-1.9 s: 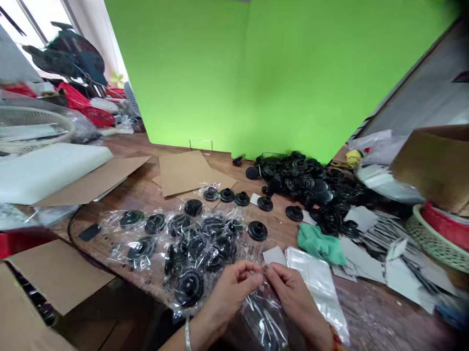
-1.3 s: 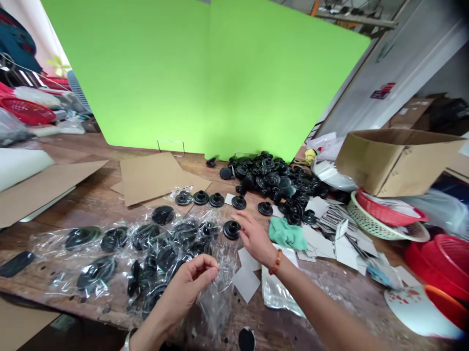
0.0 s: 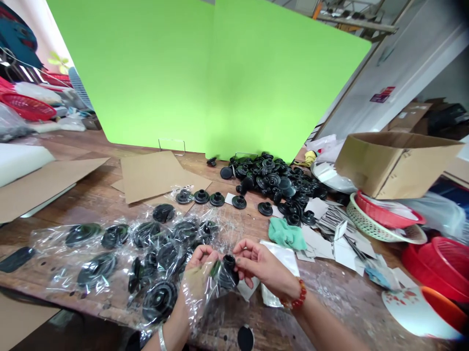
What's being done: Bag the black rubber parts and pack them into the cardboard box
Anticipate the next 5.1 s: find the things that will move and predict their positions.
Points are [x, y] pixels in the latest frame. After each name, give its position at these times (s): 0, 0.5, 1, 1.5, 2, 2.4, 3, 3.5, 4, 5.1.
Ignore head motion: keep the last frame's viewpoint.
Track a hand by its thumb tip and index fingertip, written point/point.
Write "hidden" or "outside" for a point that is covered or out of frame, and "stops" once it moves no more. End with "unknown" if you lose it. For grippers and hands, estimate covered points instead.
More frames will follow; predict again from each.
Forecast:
black round rubber part: [227, 272] [226, 263] [233, 264] [228, 265] [228, 265] [235, 268] [238, 221] [225, 246] stops
black round rubber part: [239, 202] [239, 202] [239, 202] [239, 202] [239, 202] [239, 202] [239, 202] [239, 202] [239, 202] [223, 233]
clear plastic bag: [209, 288] [216, 292] [224, 278] [223, 276] [230, 274] [236, 274] [238, 223] [225, 246] stops
clear plastic bag: hidden hidden hidden hidden hidden hidden [222, 292] [221, 301] [234, 310] [225, 284]
left hand: [220, 251]/[213, 254] [223, 250]/[228, 249] [227, 249]/[234, 252] [219, 247]/[226, 251] [225, 243]/[230, 255] [228, 242]/[232, 243] [224, 264]/[222, 257] [219, 269]/[221, 260] [234, 264]/[234, 270] [233, 266]/[237, 268]
right hand: [234, 263]/[236, 255] [233, 262]/[233, 255] [240, 255]/[236, 251] [233, 254]/[231, 260] [231, 254]/[232, 261] [245, 236]/[241, 237] [252, 206]/[249, 206] [232, 238]/[228, 226] [241, 263]/[239, 276] [233, 224]/[226, 225]

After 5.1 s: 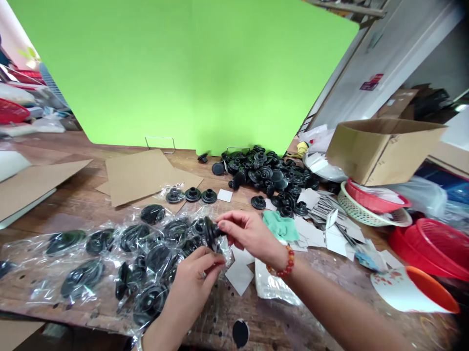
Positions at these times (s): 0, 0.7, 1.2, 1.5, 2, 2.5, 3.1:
black round rubber part: [210, 232] [223, 270] [213, 283] [214, 300] [210, 346] [217, 282] [213, 284]
clear plastic bag: [216, 283] [228, 302] [217, 316] [222, 333] [210, 342] [213, 292] [212, 287]
left hand: [224, 264]/[229, 265] [218, 261]/[218, 267] [209, 274]/[208, 278] [207, 276]/[203, 284] [209, 292]/[202, 298] [198, 278]/[222, 294] [209, 284]/[208, 267]
right hand: [221, 222]/[215, 223] [221, 252]/[217, 251] [217, 279]/[220, 271] [224, 280]/[227, 282] [220, 296]/[221, 307] [223, 343]/outside [249, 256]/[240, 243]

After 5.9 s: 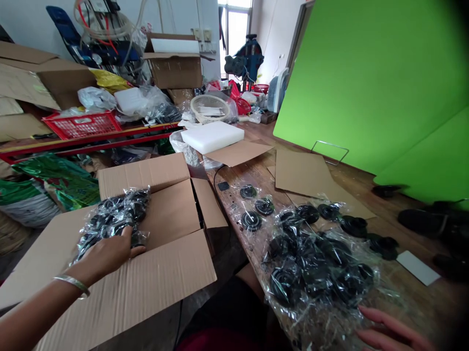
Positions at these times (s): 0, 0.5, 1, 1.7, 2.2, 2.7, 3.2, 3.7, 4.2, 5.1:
black round rubber part: [384, 247] [384, 247] [384, 247] [384, 247] [384, 247] [384, 247] [384, 247] [384, 247] [406, 279] [445, 323]
bagged black rubber part: [360, 269] [360, 269] [360, 269] [360, 269] [355, 264] outside outside outside [378, 350] [355, 349]
bagged black rubber part: hidden hidden hidden hidden hidden hidden [363, 287] [363, 287] [363, 287] [405, 316]
small white square card: hidden outside outside outside outside outside outside outside [391, 344] [362, 348]

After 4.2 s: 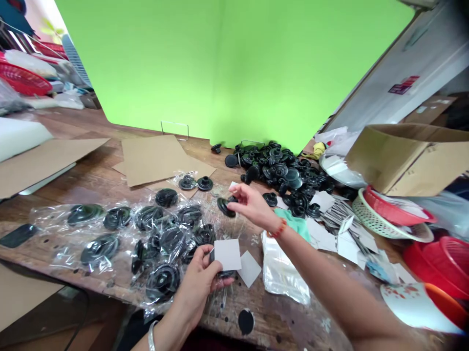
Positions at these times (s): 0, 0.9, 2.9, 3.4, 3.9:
black round rubber part: [226, 207] [248, 213] stops
bagged black rubber part: [224, 265] [211, 282] outside hidden hidden
bagged black rubber part: [205, 235] [225, 233] [210, 227] stops
small white square card: [227, 254] [214, 277] hidden hidden hidden
left hand: [226, 261]/[218, 248] [218, 279]/[214, 264] unknown
right hand: [228, 206]/[227, 195] [224, 232]/[221, 227] unknown

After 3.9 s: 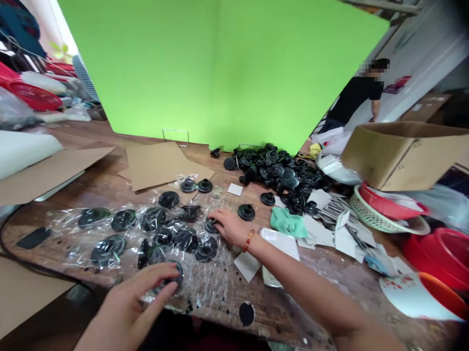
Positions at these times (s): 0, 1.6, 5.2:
bagged black rubber part: [213, 224] [214, 291] hidden
small white square card: [247, 265] [214, 289] hidden
left hand: [177, 287]/[179, 274] [219, 285]/[208, 262] [161, 296]/[161, 278]
right hand: [217, 224]/[209, 218] [239, 236]/[238, 239] [234, 227]/[230, 227]

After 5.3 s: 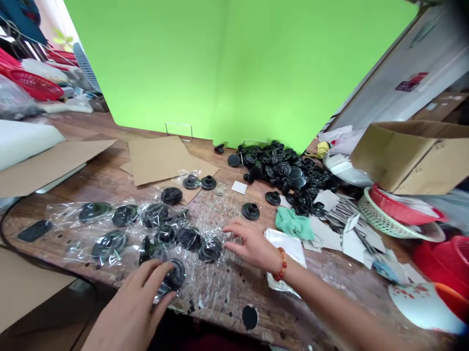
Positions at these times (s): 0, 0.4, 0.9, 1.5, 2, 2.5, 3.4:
bagged black rubber part: [191, 181] [191, 181] [191, 181] [191, 181] [188, 183] [200, 207] [200, 207]
bagged black rubber part: [171, 275] [177, 274] [181, 278] [181, 285] [177, 287] [183, 292] [179, 291]
small white square card: [240, 187] [240, 187] [240, 187] [240, 187] [240, 187] [236, 186] [181, 293]
left hand: [170, 289]/[169, 266] [175, 279]/[174, 262] [171, 278]/[166, 252] [163, 264]/[187, 262] [179, 281]/[179, 263] [184, 277]/[186, 265] [182, 287]/[187, 270]
right hand: [228, 241]/[223, 231] [270, 247]/[265, 249] [278, 241]/[272, 239] [221, 199]/[219, 199] [193, 183]/[183, 179] [231, 183]/[234, 187] [210, 256]/[204, 245]

